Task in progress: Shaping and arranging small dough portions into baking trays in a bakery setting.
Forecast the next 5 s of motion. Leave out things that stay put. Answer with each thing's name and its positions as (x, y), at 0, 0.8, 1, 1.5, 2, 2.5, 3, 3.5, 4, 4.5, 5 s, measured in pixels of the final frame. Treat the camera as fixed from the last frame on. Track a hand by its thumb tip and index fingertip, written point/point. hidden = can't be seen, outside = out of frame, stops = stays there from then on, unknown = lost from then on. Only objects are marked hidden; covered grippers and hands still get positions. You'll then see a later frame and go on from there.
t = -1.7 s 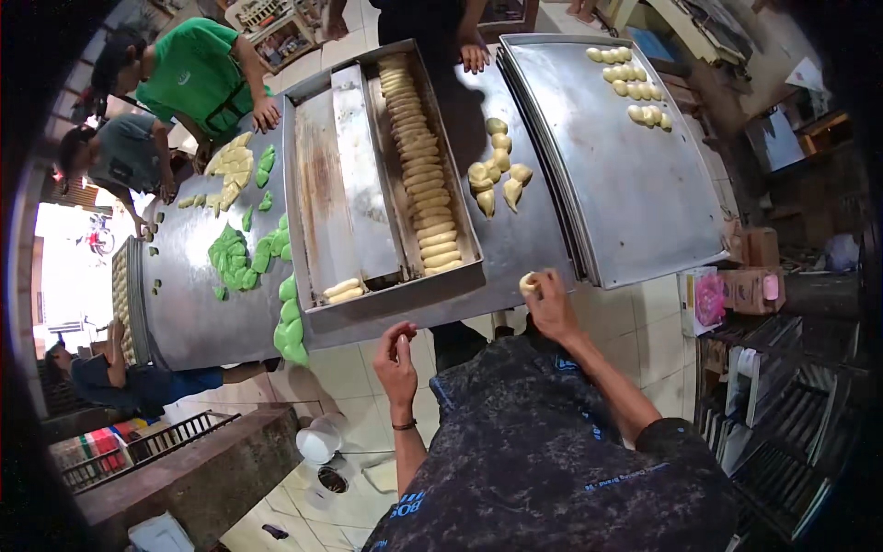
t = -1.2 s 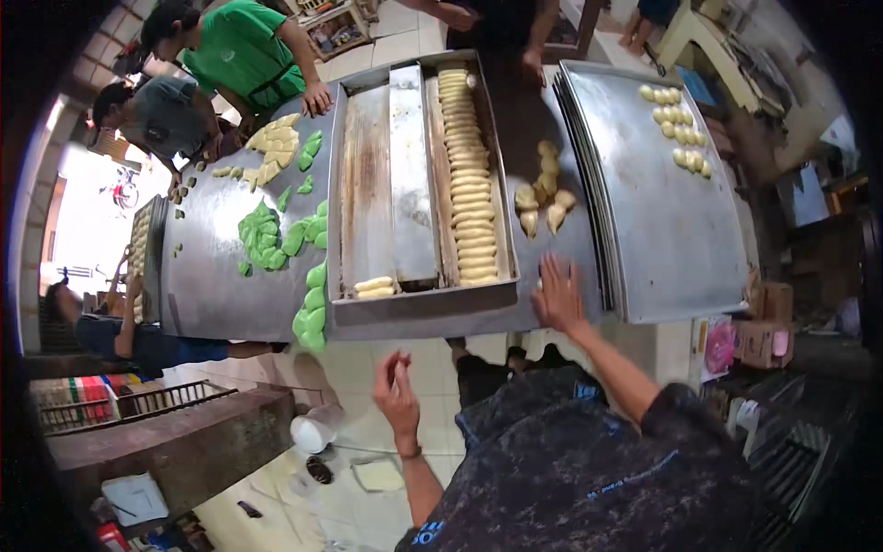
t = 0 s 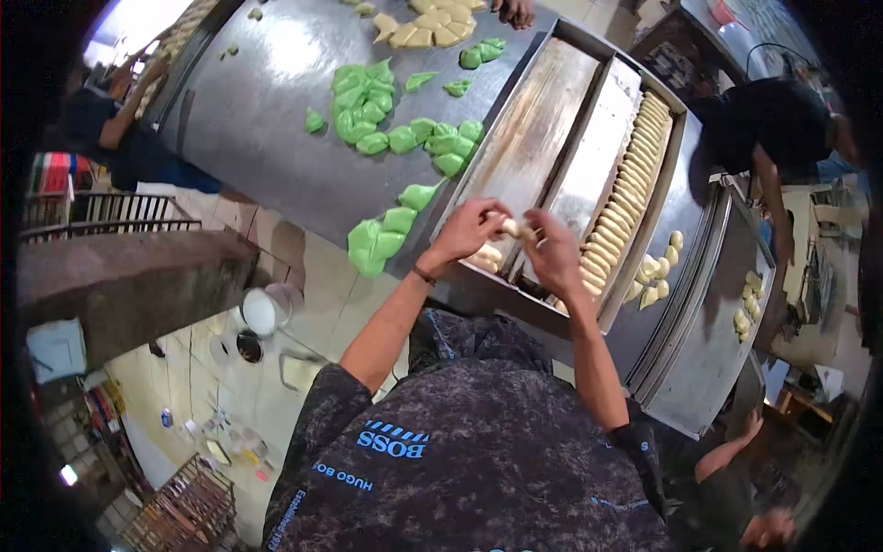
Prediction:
pale yellow dough piece: (513, 228) (485, 241) stops
pale yellow dough piece: (648, 297) (648, 297) (660, 292) (612, 323) (604, 346) (603, 321) (601, 285) (481, 230) (490, 231) stops
pale yellow dough piece: (661, 288) (661, 288) (661, 288) (661, 288) (661, 288) (661, 288) (661, 288) (661, 288) (661, 288) (649, 285) (633, 313)
left hand: (501, 229)/(509, 219) (479, 256)/(489, 238) (492, 270)/(502, 250) (529, 329)/(538, 306) (572, 364)/(582, 348) (532, 362)/(540, 344) (529, 269)/(538, 247) (469, 225)/(478, 215) (454, 225)/(469, 213) (459, 232)/(470, 217) (472, 335)/(476, 319)
right hand: (530, 242)/(525, 222) (576, 254)/(572, 234) (647, 286)/(652, 276) (605, 335)/(616, 325) (606, 350)/(621, 336) (619, 307)/(638, 295) (598, 305)/(608, 284) (499, 241)/(495, 226) (596, 259)/(596, 235) (648, 288)/(652, 280) (627, 300)/(647, 289)

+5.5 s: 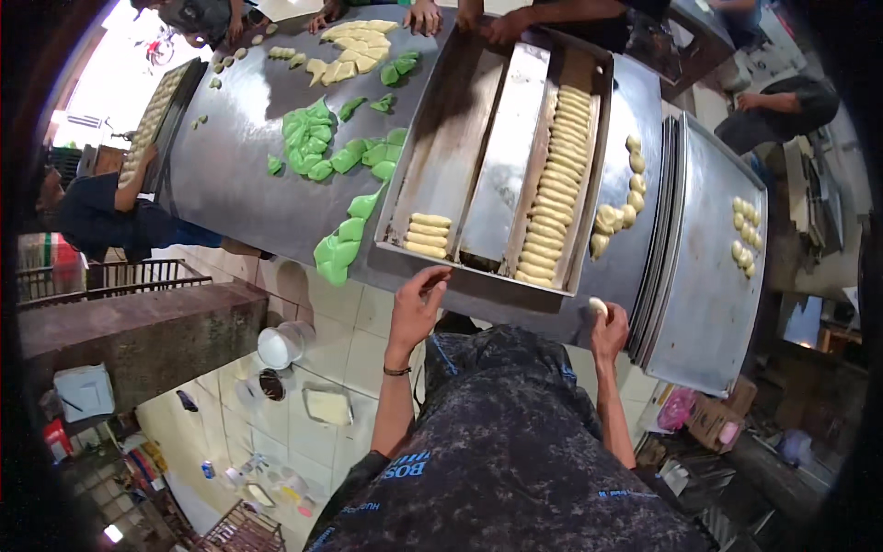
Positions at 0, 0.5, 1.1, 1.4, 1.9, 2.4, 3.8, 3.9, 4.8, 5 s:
pale yellow dough piece: (597, 306) (422, 194) (435, 211) stops
pale yellow dough piece: (599, 244) (599, 244) (599, 244) (597, 242) (586, 321) (609, 323) (613, 303) (624, 291) (434, 204) (442, 203)
left hand: (444, 289)/(447, 272) (415, 197)/(415, 187) (418, 217)/(426, 205) (416, 221)/(421, 202) (445, 318)/(448, 302) (591, 333)/(600, 315) (435, 156)/(452, 146) (421, 164)/(436, 155) (422, 203)/(430, 196) (409, 210)/(422, 201)
right hand: (599, 313)/(610, 296) (438, 200)/(442, 192) (537, 214)/(538, 191) (597, 242)/(612, 242) (581, 336)/(588, 327) (607, 338)/(613, 325) (607, 315)/(619, 309) (620, 295)/(628, 289) (448, 216)/(440, 210) (470, 208)/(460, 191)

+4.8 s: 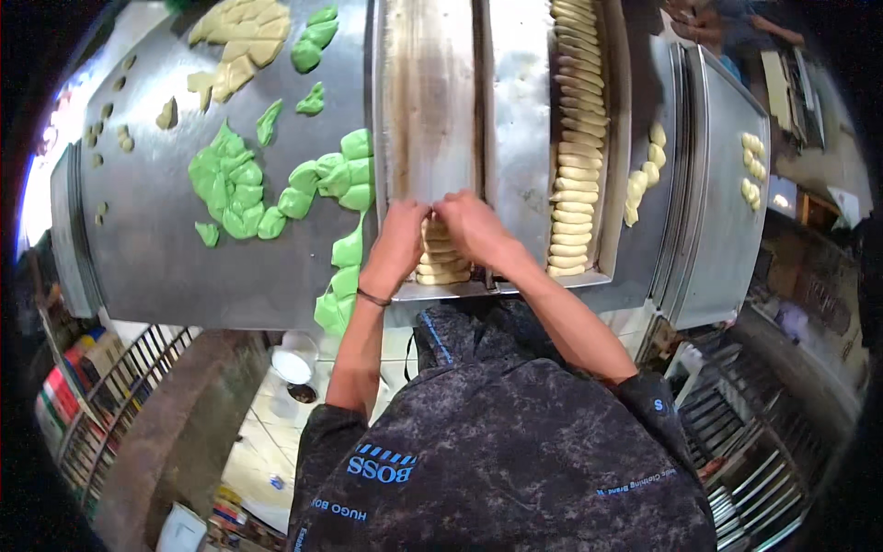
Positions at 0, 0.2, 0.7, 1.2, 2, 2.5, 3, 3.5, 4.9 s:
pale yellow dough piece: (632, 211) (632, 211) (618, 195) (614, 257) (707, 322) (723, 351) (731, 386) (645, 302) (559, 191)
left hand: (420, 223)/(426, 210) (408, 238)/(418, 218) (451, 239)/(450, 223) (510, 303)/(516, 283) (700, 327)/(701, 310) (730, 328)/(725, 314) (721, 283)/(728, 271) (560, 326)/(562, 308) (435, 222)/(438, 196)
right hand: (455, 225)/(439, 216) (488, 221)/(468, 201) (626, 200)/(640, 192) (616, 275)/(629, 260) (708, 331)/(719, 319) (720, 357)/(730, 355) (731, 393)/(737, 389) (638, 313)/(650, 299) (571, 222)/(569, 199)

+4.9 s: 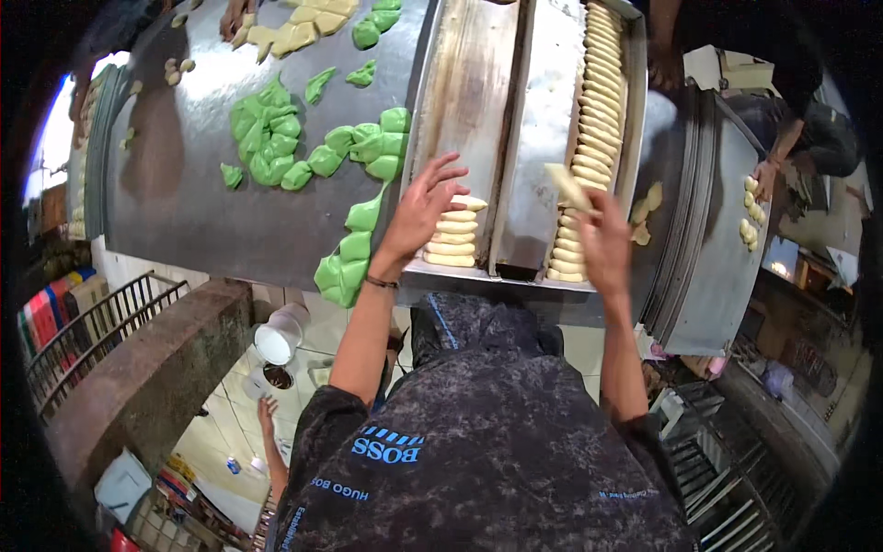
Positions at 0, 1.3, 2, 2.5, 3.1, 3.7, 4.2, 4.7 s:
pale yellow dough piece: (570, 189) (461, 194) stops
pale yellow dough piece: (640, 235) (640, 235) (627, 220) (597, 312) (607, 306) (617, 271) (468, 174) (457, 187)
left hand: (454, 196)/(461, 175) (437, 215)/(427, 172) (475, 325)/(475, 302) (488, 324)/(490, 304) (452, 369)/(447, 353) (436, 280)/(435, 258) (458, 174)/(465, 161) (440, 184)/(448, 173)
right hand: (577, 220)/(578, 199) (646, 246)/(647, 235) (614, 221)/(624, 212) (587, 308)/(601, 287) (588, 303)/(599, 280) (615, 270)/(622, 261) (482, 179)/(478, 163) (494, 187)/(475, 178)

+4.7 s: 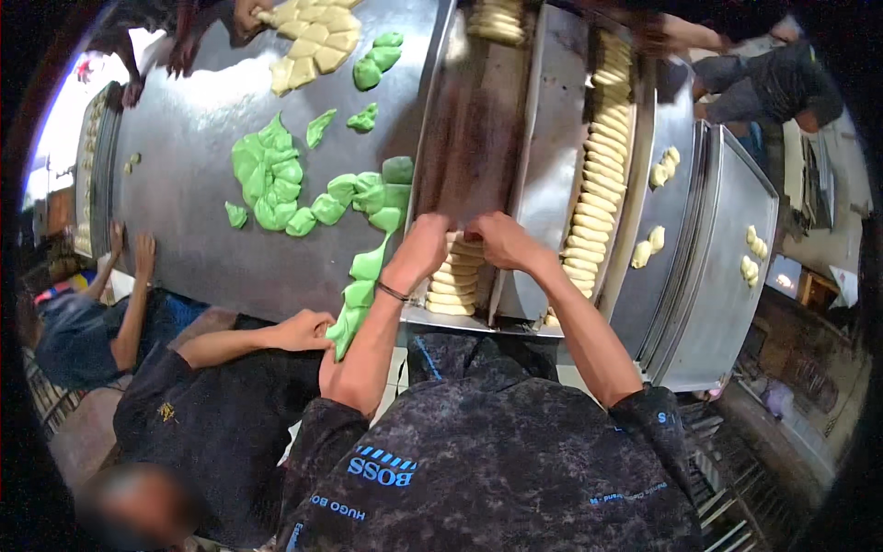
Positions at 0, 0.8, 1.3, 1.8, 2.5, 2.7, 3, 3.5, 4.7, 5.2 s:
pale yellow dough piece: (642, 254) (642, 254) (634, 250) (630, 271) (625, 296) (624, 303) (623, 317) (476, 226) (468, 224) (468, 224)
pale yellow dough piece: (655, 239) (655, 239) (655, 239) (655, 239) (655, 239) (655, 239) (655, 239) (655, 239) (649, 252) (630, 288)
left hand: (443, 234)/(451, 222) (482, 260)/(476, 227) (442, 397)/(439, 384) (472, 380)/(470, 363) (469, 410)/(470, 394) (488, 407)/(493, 389) (442, 377)/(442, 358) (468, 224)/(466, 203) (458, 202)/(465, 188) (444, 373)/(445, 357)
right hand: (496, 237)/(477, 226) (633, 329)/(633, 314) (624, 248)/(632, 238) (602, 330)/(616, 312) (618, 286)/(630, 266) (637, 258)/(650, 240) (625, 318)/(638, 304) (481, 237)/(476, 214) (644, 254)/(647, 241) (595, 336)/(606, 318)

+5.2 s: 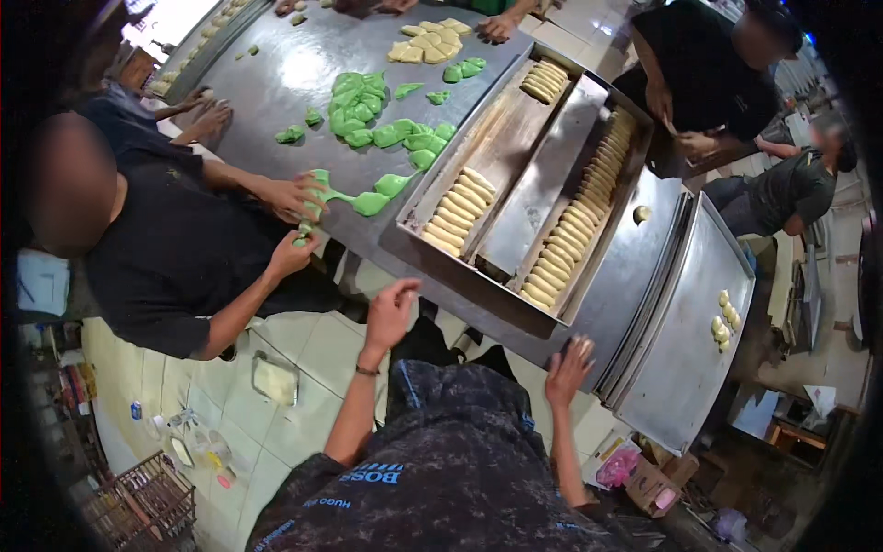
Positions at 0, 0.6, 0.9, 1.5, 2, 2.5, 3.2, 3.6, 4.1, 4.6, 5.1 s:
pale yellow dough piece: (602, 309) (571, 344) (594, 308) (598, 244) (489, 169) (486, 174) stops
left hand: (411, 296)/(418, 282) (411, 347)/(416, 331) (436, 323)/(445, 307) (464, 247)/(474, 237) (472, 166)/(477, 168) (466, 172)/(474, 170) (484, 206)/(497, 189) (503, 205)/(506, 179) (500, 306)/(520, 280) (495, 309)/(516, 285) unknown
right hand: (558, 356)/(574, 336) (562, 355)/(577, 335) (605, 279)/(613, 265) (597, 268)/(607, 251) (498, 183)/(498, 178) (511, 181)/(495, 167) (591, 345)/(608, 335) (585, 336)/(605, 326) (578, 332)/(597, 323) (669, 367)/(679, 352) (711, 326)/(715, 318)

